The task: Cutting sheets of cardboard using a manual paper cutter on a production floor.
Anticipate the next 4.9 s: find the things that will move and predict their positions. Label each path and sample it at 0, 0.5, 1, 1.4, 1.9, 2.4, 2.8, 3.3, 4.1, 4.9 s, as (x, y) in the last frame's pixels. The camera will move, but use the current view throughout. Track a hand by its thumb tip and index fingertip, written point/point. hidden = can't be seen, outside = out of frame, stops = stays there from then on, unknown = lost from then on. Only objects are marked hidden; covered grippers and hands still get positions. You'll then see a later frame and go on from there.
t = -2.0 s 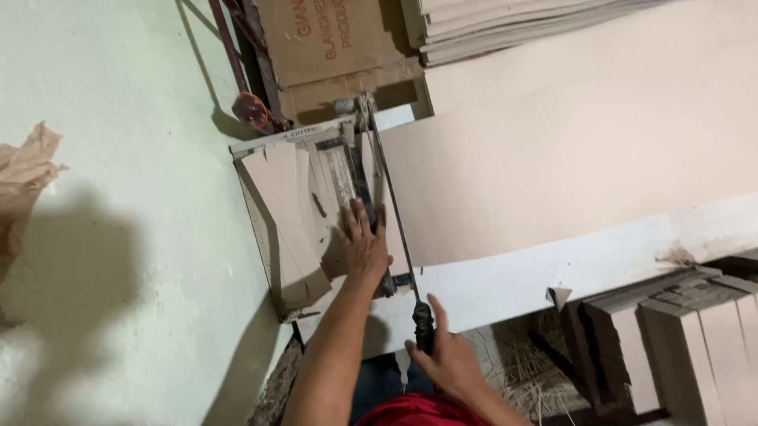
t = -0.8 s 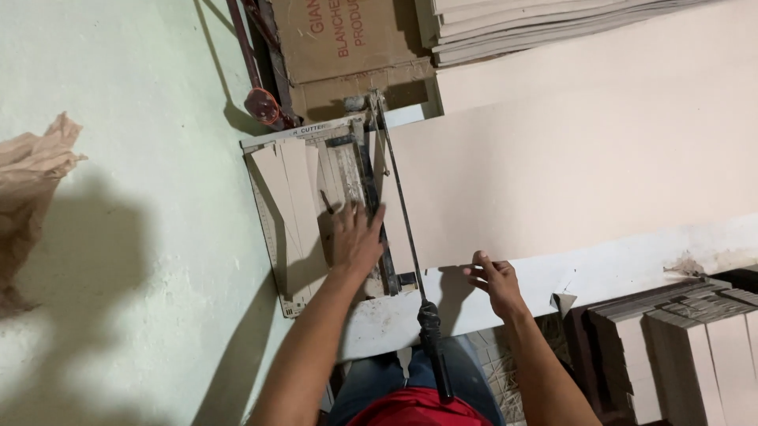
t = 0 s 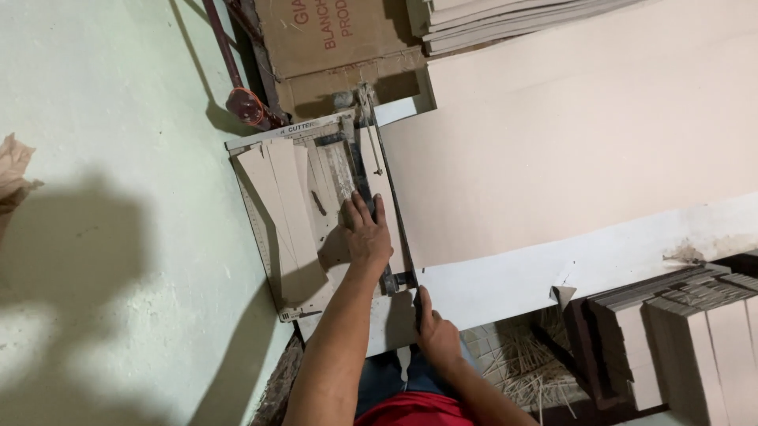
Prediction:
paper cutter blade arm with black handle: (400, 231) (406, 259) (407, 250) (407, 250) (407, 250) (407, 250) (407, 250) (400, 234) (405, 244) (405, 244)
large beige cardboard sheet: (580, 160) (580, 160) (580, 160) (580, 160) (585, 179) (577, 168) (578, 162) (578, 162) (578, 162) (581, 183)
narrow cardboard strip: (383, 199) (383, 208) (291, 211) (292, 212) hidden hidden hidden hidden hidden hidden
narrow cardboard strip: hidden hidden hidden hidden hidden hidden hidden (382, 197) (381, 211) (287, 206)
left hand: (384, 251)/(376, 196) (393, 231)/(397, 229) (334, 283)/(335, 285) (320, 261)/(316, 245) (303, 232)/(267, 204) (396, 242)/(379, 194) (388, 252)/(370, 197) (383, 248)/(374, 193) (382, 243)/(388, 245) (343, 258)/(344, 252)
right hand: (415, 324)/(423, 288) (431, 321)/(430, 286) (400, 262)/(400, 243) (469, 258)/(467, 260) (508, 259)/(513, 272) (479, 247)/(476, 260) (443, 291)/(440, 280) (412, 332)/(420, 293) (470, 285)/(463, 273) (506, 264)/(505, 272)

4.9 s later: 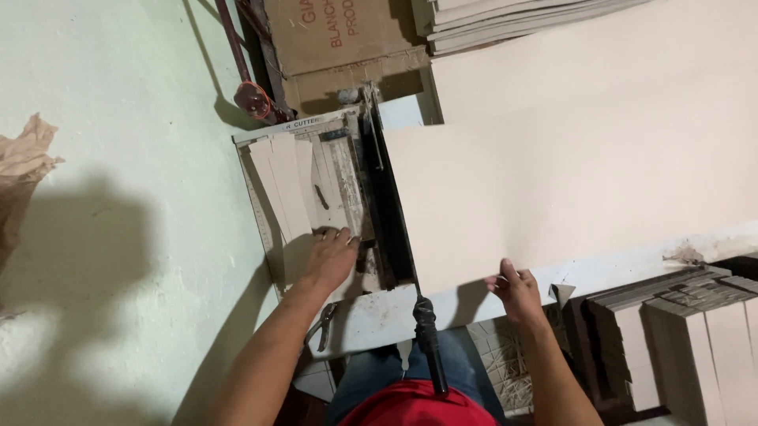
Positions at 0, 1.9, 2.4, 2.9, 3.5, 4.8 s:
large beige cardboard sheet: (580, 183) (569, 163) (569, 163) (559, 183) (547, 169) (556, 166)
narrow cardboard strip: hidden (387, 195) (328, 208) (296, 206) (296, 206) hidden
left hand: (346, 254)/(346, 249) (385, 251)/(384, 195) (361, 275)/(361, 281) (355, 256)/(357, 247) (394, 242)/(380, 199) (379, 269)/(375, 276)
right hand: (506, 264)/(505, 272) (408, 338)/(433, 289) (501, 249)/(512, 258) (480, 256)/(475, 269) (471, 252)/(464, 261) (477, 261)/(486, 261)

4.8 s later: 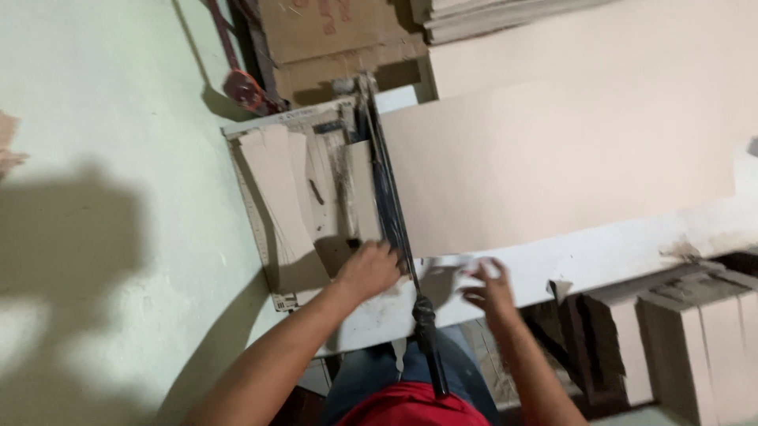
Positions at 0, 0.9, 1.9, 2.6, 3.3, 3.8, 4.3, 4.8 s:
paper cutter blade arm with black handle: (406, 239) (406, 239) (404, 222) (410, 241) (410, 241) (410, 241) (403, 221) (409, 244)
large beige cardboard sheet: (563, 160) (544, 172) (554, 161) (554, 161) (536, 176) (540, 171) stops
narrow cardboard strip: (365, 204) (295, 200) (295, 200) hidden hidden hidden hidden hidden
narrow cardboard strip: hidden hidden (385, 188) (363, 200) (293, 206) (293, 206) (293, 206) hidden
narrow cardboard strip: hidden hidden hidden hidden hidden hidden (386, 188) (375, 203)
left hand: (379, 264)/(375, 271) (378, 236)/(372, 205) (387, 239)/(380, 188) (380, 266)/(380, 273) (364, 249)/(365, 233) (387, 242)/(379, 193) (384, 242)/(380, 194) (392, 277)/(386, 284)
right hand: (479, 257)/(488, 257) (474, 252)/(465, 266) (414, 317)/(423, 284) (483, 256)/(481, 263) (477, 252)/(470, 259) (458, 264)/(456, 276) (415, 316)/(422, 281) (472, 277)/(464, 275)

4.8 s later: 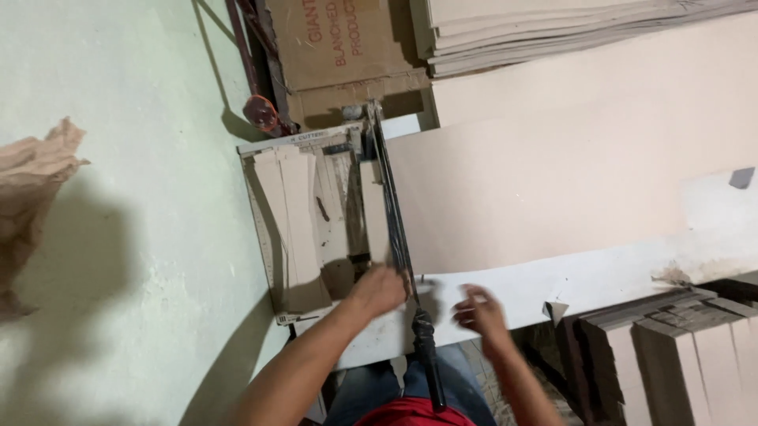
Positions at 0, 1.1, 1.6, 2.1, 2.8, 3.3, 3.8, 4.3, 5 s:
paper cutter blade arm with black handle: (407, 258) (407, 258) (403, 242) (410, 259) (410, 259) (410, 259) (402, 237) (408, 256) (408, 256)
large beige cardboard sheet: (535, 188) (535, 188) (535, 188) (535, 188) (509, 200) (518, 192) (518, 192) (518, 192) (503, 207)
narrow cardboard strip: (375, 219) (298, 221) (298, 221) hidden hidden hidden hidden hidden hidden
narrow cardboard strip: hidden hidden (387, 208) (375, 219) (305, 214) (305, 214) (305, 214) (305, 214) hidden
narrow cardboard strip: hidden hidden hidden hidden hidden hidden (386, 205) (376, 216) (308, 198)
left hand: (390, 291)/(384, 298) (387, 259)/(375, 220) (386, 260)/(380, 208) (383, 286)/(378, 296) (356, 266)/(356, 250) (390, 258)/(379, 215) (388, 258)/(382, 210) (390, 284)/(385, 295) (321, 246)/(324, 218)
right hand: (467, 289)/(460, 289) (448, 284)/(445, 292) (419, 334)/(423, 297) (463, 292)/(456, 292) (474, 272)/(471, 283) (439, 286)/(439, 289) (411, 332)/(422, 297) (467, 291)/(456, 291) (480, 276)/(479, 286)

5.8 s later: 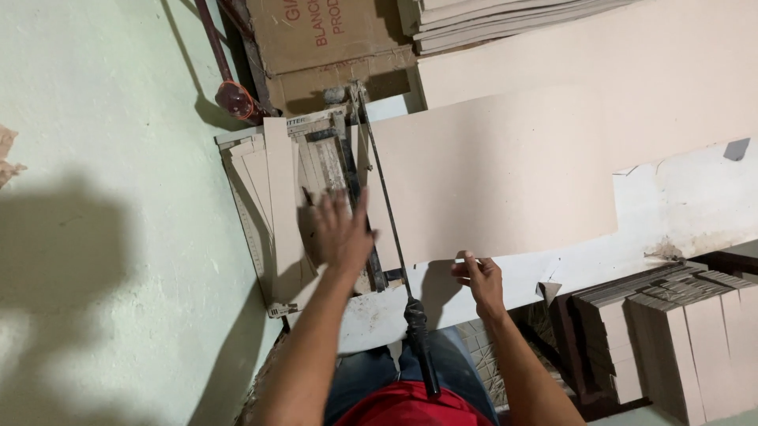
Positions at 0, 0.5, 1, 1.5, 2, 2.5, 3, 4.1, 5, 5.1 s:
large beige cardboard sheet: (490, 178) (501, 177) (501, 177) (501, 177) (501, 177) (486, 195) (489, 181) (489, 181) (584, 206) (582, 238)
narrow cardboard strip: hidden hidden (377, 196) (339, 206) (268, 205) (266, 209) (266, 209) (266, 209) hidden hidden
narrow cardboard strip: hidden hidden hidden hidden hidden hidden hidden (366, 213) (276, 187) (277, 190)
left hand: (375, 233)/(363, 193) (375, 248)/(366, 194) (371, 247)/(371, 194) (372, 283)/(373, 289) (310, 269)/(312, 264) (358, 248)/(352, 223) (378, 249)/(369, 202) (377, 277)/(376, 284) (299, 230)/(260, 204) (301, 231)/(261, 206)
right hand: (466, 253)/(461, 256) (390, 341)/(416, 289) (401, 333)/(417, 291) (409, 271)/(406, 247) (470, 250)/(479, 257) (465, 264)/(461, 273) (430, 274)/(434, 279) (457, 303)/(446, 287) (612, 288)/(607, 299) (655, 305)/(635, 311)

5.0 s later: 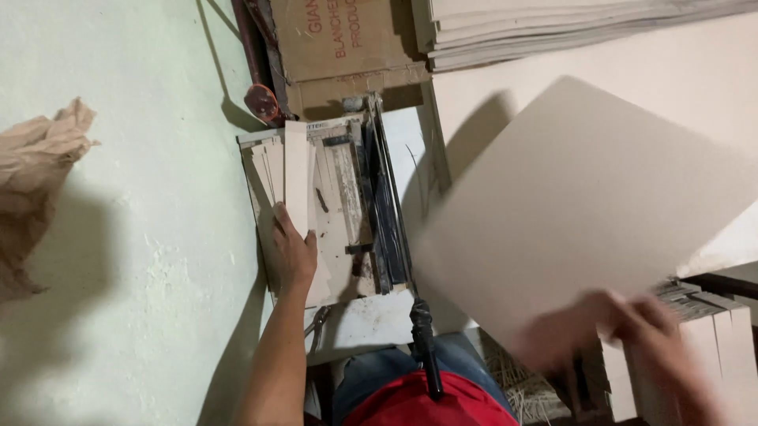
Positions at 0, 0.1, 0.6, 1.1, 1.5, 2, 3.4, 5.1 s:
large beige cardboard sheet: (583, 219) (580, 250) (509, 201) (506, 214) (494, 197) (487, 183) stops
narrow cardboard strip: hidden hidden hidden hidden hidden hidden (347, 214) (308, 213)
left hand: (310, 231)/(276, 204) (312, 232)/(276, 206) (347, 256)/(325, 219) (366, 263)/(360, 228) (380, 256)/(376, 220) (387, 251)/(377, 202) (371, 285)/(370, 289) (385, 244)/(392, 249)
right hand: (607, 298)/(602, 309) (648, 316)/(629, 322) (553, 232)/(561, 226) (500, 268)/(495, 280) (483, 261)/(478, 272) (465, 260)/(462, 280) (469, 258)/(480, 262) (430, 283)/(420, 272)

